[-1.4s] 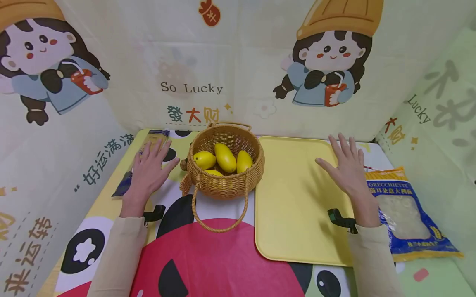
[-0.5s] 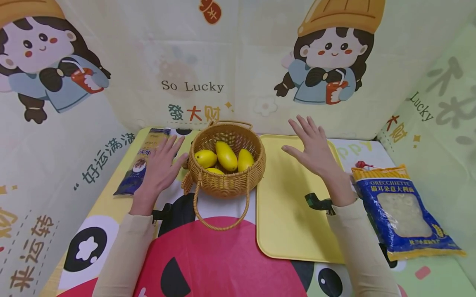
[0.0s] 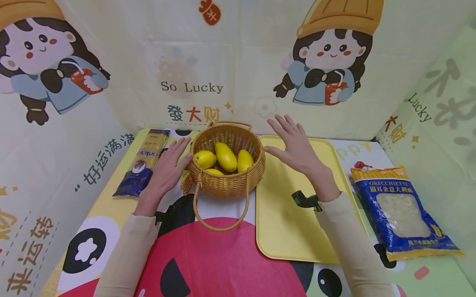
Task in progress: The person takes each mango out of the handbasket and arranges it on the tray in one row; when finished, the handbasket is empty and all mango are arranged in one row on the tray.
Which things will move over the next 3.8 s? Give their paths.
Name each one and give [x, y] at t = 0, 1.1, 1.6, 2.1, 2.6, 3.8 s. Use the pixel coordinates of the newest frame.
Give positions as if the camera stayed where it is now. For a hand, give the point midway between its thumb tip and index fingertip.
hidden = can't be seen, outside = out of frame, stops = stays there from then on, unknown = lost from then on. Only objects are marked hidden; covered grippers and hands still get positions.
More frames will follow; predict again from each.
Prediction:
right hand: [266, 134] [233, 147] [221, 151] [214, 152] [207, 157] [203, 164]

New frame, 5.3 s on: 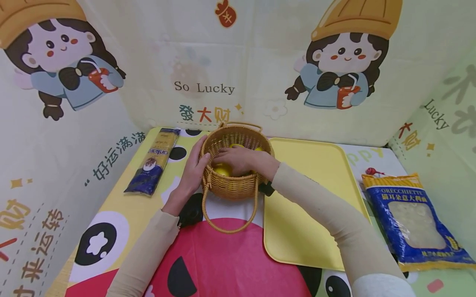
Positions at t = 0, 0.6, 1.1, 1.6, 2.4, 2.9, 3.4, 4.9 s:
yellow mango: [222, 169] [222, 170] [222, 169] [222, 170] [220, 162] [228, 152] [244, 139] [282, 142]
right hand: [216, 172] [216, 171] [215, 170] [214, 170] [216, 160] [227, 150] [246, 138] [284, 145]

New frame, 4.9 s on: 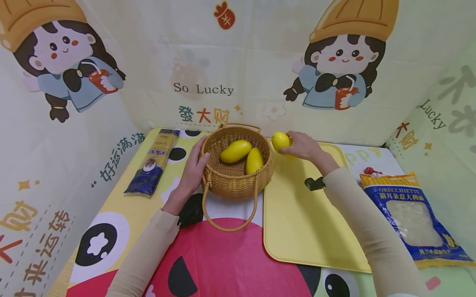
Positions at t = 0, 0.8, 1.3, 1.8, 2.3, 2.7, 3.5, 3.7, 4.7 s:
right hand: [283, 146] [284, 144] [283, 147] [280, 146] [283, 143] [282, 136] [259, 126] [252, 129] [234, 148]

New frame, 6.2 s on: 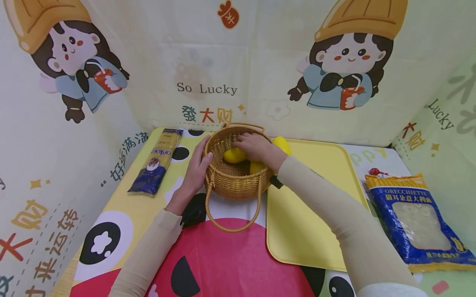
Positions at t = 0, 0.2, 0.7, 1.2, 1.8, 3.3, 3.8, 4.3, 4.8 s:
yellow mango: [237, 153] [237, 154] [236, 157] [236, 163] [234, 162] [249, 142] [265, 135] [282, 134] [293, 138]
right hand: [237, 149] [238, 148] [235, 154] [232, 160] [234, 161] [253, 138] [269, 134] [288, 133] [297, 140]

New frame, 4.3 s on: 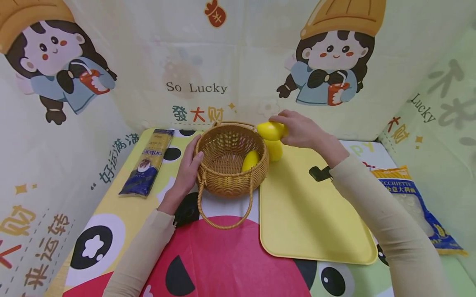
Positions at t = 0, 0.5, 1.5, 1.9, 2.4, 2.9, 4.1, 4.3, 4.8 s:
yellow mango: [271, 130] [280, 133] [288, 142] stops
right hand: [277, 130] [287, 136] [294, 145] [292, 147] [292, 147] [292, 135] [252, 131] [246, 134] [237, 145]

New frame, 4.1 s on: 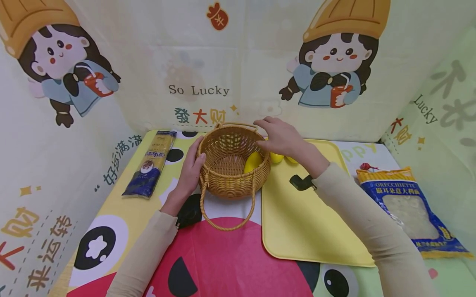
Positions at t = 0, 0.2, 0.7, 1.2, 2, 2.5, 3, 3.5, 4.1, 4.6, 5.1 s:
yellow mango: [253, 163] [253, 163] [253, 163] [251, 166] [250, 166] [249, 166] [246, 166] [247, 165] [242, 169] [238, 168] [236, 164]
right hand: [255, 133] [249, 136] [240, 148] [238, 155] [240, 158] [241, 160] [239, 159] [243, 163] [241, 170] [239, 169] [239, 161]

